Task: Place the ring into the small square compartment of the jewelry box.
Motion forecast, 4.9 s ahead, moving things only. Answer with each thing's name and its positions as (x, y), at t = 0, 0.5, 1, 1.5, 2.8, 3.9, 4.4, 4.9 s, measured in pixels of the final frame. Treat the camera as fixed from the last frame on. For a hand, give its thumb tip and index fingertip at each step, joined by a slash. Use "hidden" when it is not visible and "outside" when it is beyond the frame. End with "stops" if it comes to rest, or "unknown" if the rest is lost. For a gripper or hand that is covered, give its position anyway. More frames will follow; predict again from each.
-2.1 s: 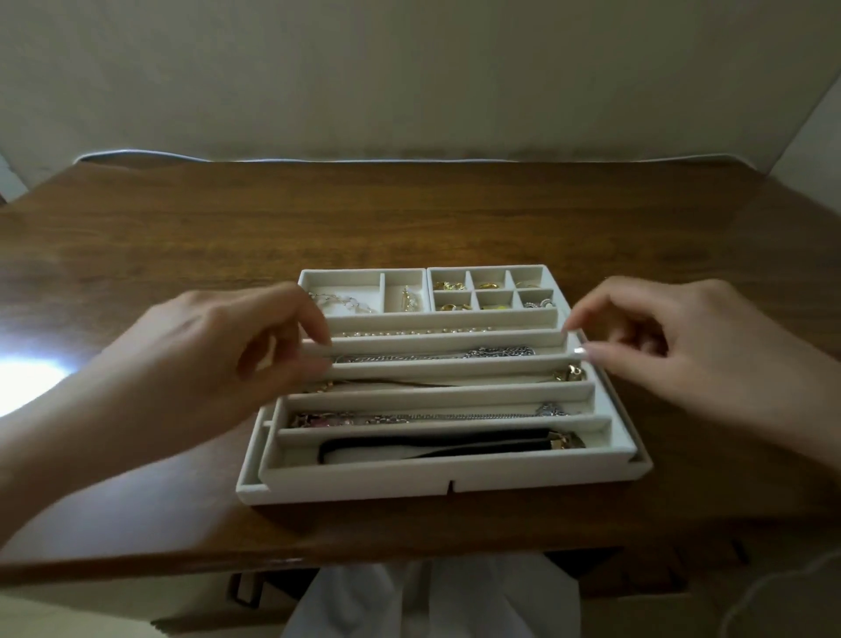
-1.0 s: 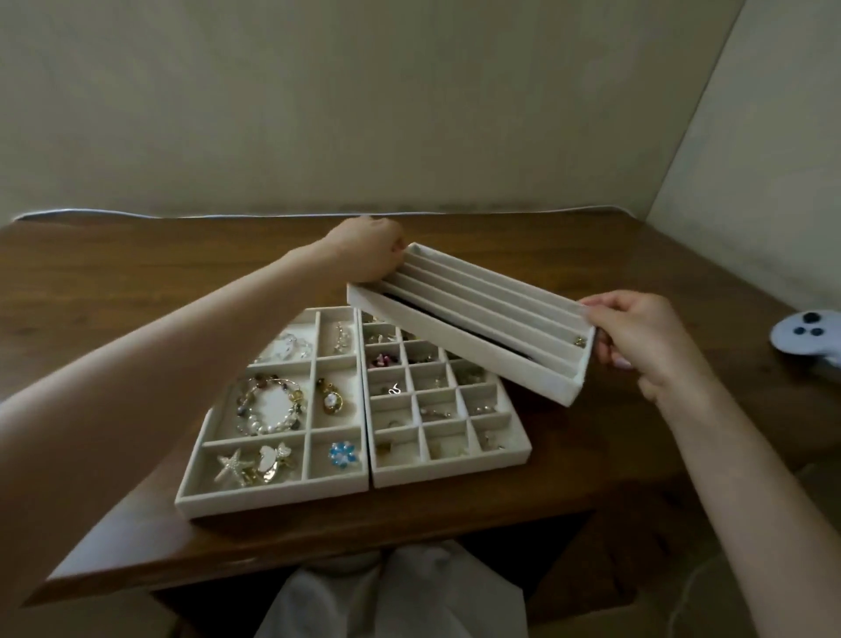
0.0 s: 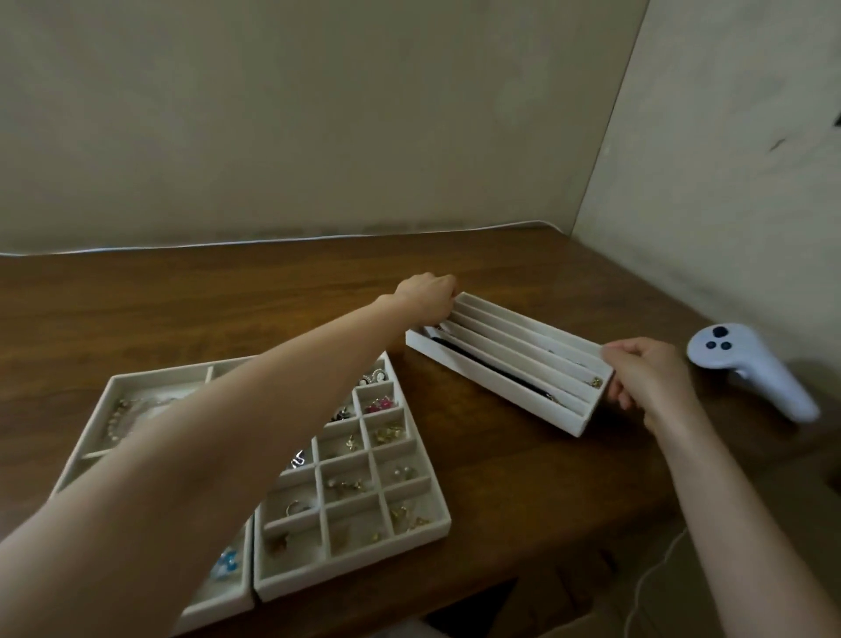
white slotted necklace tray: (510, 360) (499, 345) (497, 343) (503, 363) (482, 421) (465, 403) stops
left hand: (452, 293)/(452, 291) (477, 301)/(478, 288) (465, 300)/(449, 289) (453, 292)/(447, 265) (412, 324)/(400, 329) (266, 348)/(266, 343) (204, 362)/(192, 355) (167, 394)/(177, 383)
right hand: (608, 350)/(601, 352) (476, 364)/(485, 347) (549, 339)/(539, 341) (533, 352)/(537, 320) (509, 382)/(494, 357) (354, 338)/(344, 334) (227, 363)/(216, 370) (157, 389)/(166, 391)

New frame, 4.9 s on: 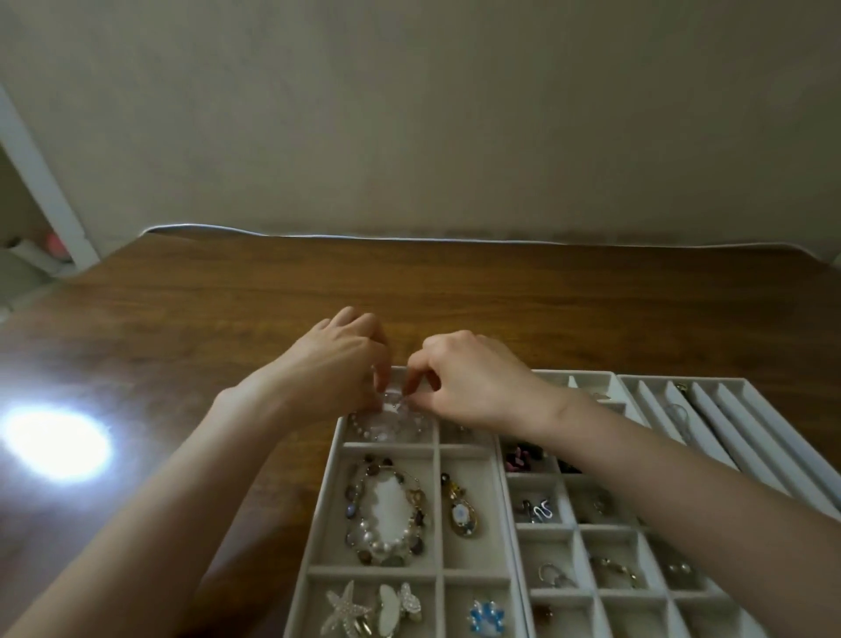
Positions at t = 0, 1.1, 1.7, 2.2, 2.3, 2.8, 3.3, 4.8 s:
white pearl and clear bead bracelet: (389, 420) (391, 384) (385, 411) (387, 419) (387, 419) (394, 414) stops
left hand: (398, 391)/(403, 381) (387, 384)/(378, 368) (372, 394)/(403, 414) (371, 395)/(390, 420) (371, 393)/(391, 419) (361, 466)/(395, 500) (299, 500)/(366, 523) outside/(354, 608)
right hand: (396, 387)/(399, 389) (411, 374)/(411, 355) (442, 383)/(391, 401) (452, 392)/(397, 425) (451, 393)/(397, 422) (455, 462)/(385, 506) (457, 491)/(372, 527) (383, 602)/(394, 597)

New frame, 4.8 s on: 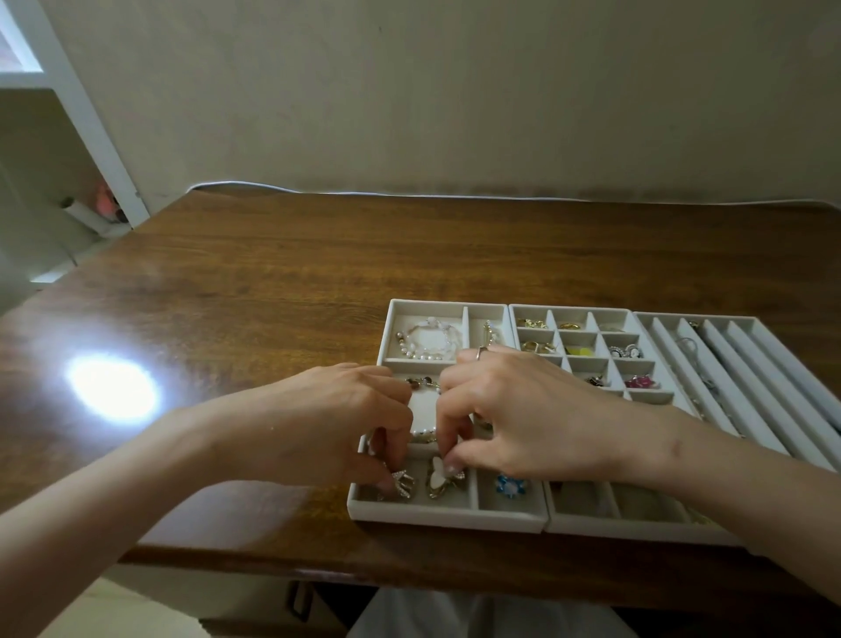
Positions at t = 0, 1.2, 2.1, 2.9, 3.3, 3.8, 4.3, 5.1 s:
left hand: (404, 491)/(404, 472) (430, 435)/(419, 426) (502, 416)/(519, 417) (515, 404)/(522, 399) (475, 325)/(481, 316) (519, 304)/(521, 301) (526, 309)/(532, 312) (531, 316)/(533, 319)
right hand: (428, 464)/(437, 461) (460, 418)/(475, 403) (563, 337)/(563, 340) (564, 341)/(564, 345) (577, 335)/(575, 338) (573, 314)/(566, 313) (522, 313)/(536, 305) (532, 316)/(531, 316)

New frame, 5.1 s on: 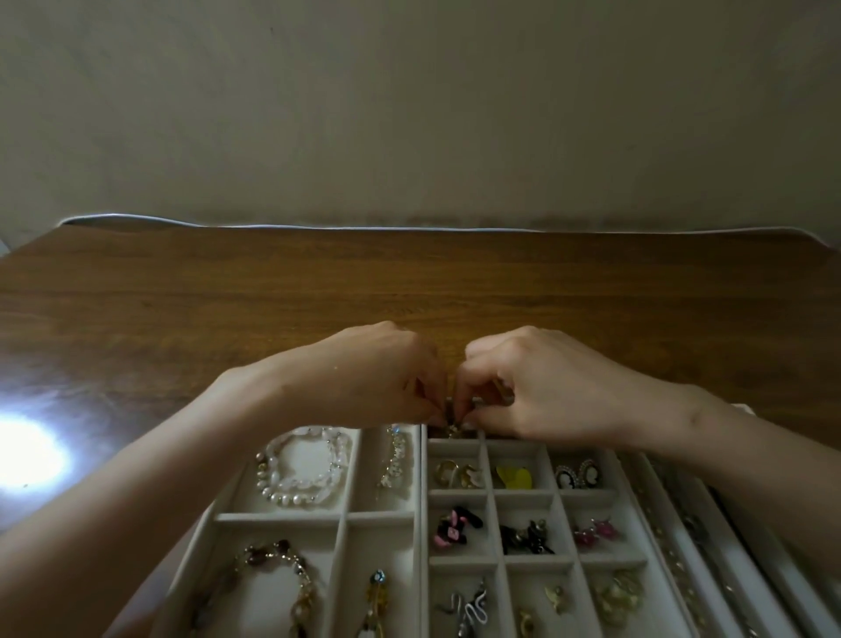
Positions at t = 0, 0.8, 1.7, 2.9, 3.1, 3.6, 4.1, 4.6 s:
gold hoop ring: hidden (506, 426) (534, 403) (523, 429) (515, 427) (513, 427) (513, 429) hidden
left hand: (450, 418)/(456, 417) (469, 394)/(492, 405) (497, 430)/(520, 427) (464, 400)/(495, 420) (459, 412)/(497, 423) (454, 408)/(503, 424) (446, 375)/(463, 398) (456, 416)/(453, 397)
right hand: (450, 419)/(448, 420) (491, 422)/(482, 413) (514, 391)/(528, 388) (507, 394)/(508, 403) (505, 399)/(495, 405) (511, 407)/(495, 414) (507, 400)/(501, 416) (455, 429)/(448, 427)

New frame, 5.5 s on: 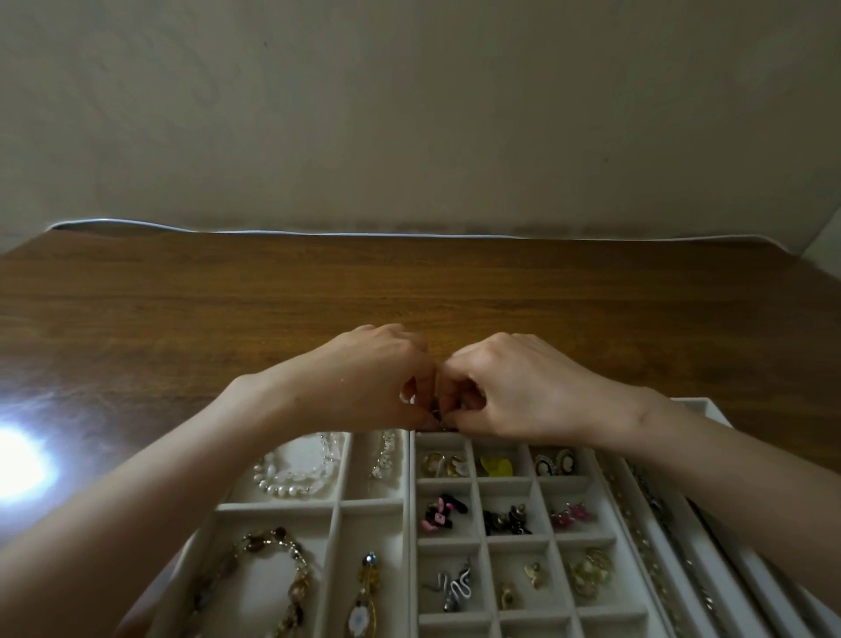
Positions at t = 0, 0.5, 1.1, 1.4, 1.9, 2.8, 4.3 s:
ornate gold jewelry pieces: (438, 420) (441, 400) (449, 384) (445, 371) (438, 406) (437, 420) hidden
left hand: (448, 414)/(436, 401) (433, 399)/(433, 389) (436, 377)/(436, 367) (441, 374)/(434, 359) (440, 397)/(439, 385) (435, 405)/(441, 402) (491, 394)/(552, 413)
right hand: (435, 417)/(451, 416) (449, 398)/(446, 399) (462, 382)/(454, 387) (458, 390)/(447, 368) (436, 405)/(445, 397) (461, 382)/(440, 399) (572, 394)/(548, 418)

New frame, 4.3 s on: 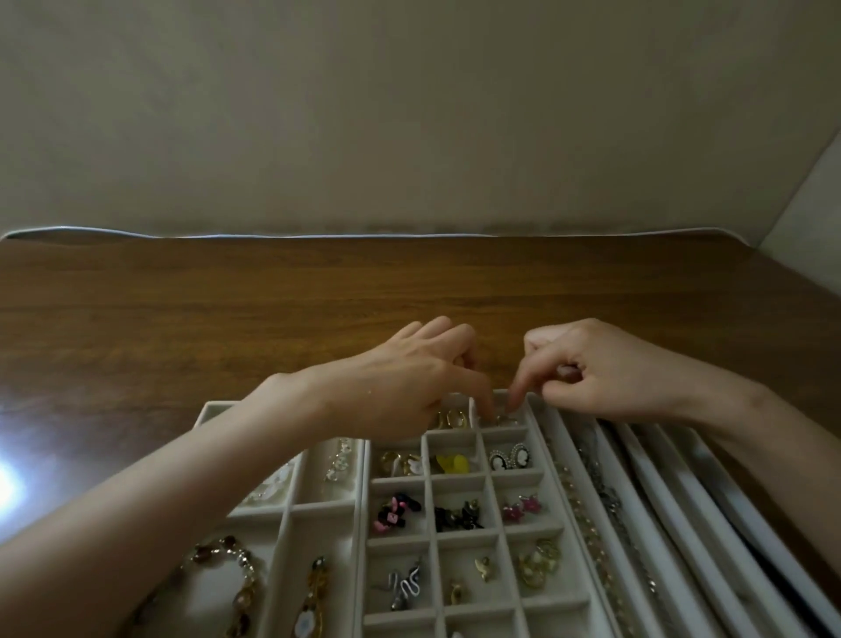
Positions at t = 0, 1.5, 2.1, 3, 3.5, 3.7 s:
left hand: (448, 392)/(508, 408) (442, 395)/(494, 407) (446, 395)/(493, 410) (443, 398)/(494, 419) (427, 392)/(487, 404) (431, 395)/(492, 407)

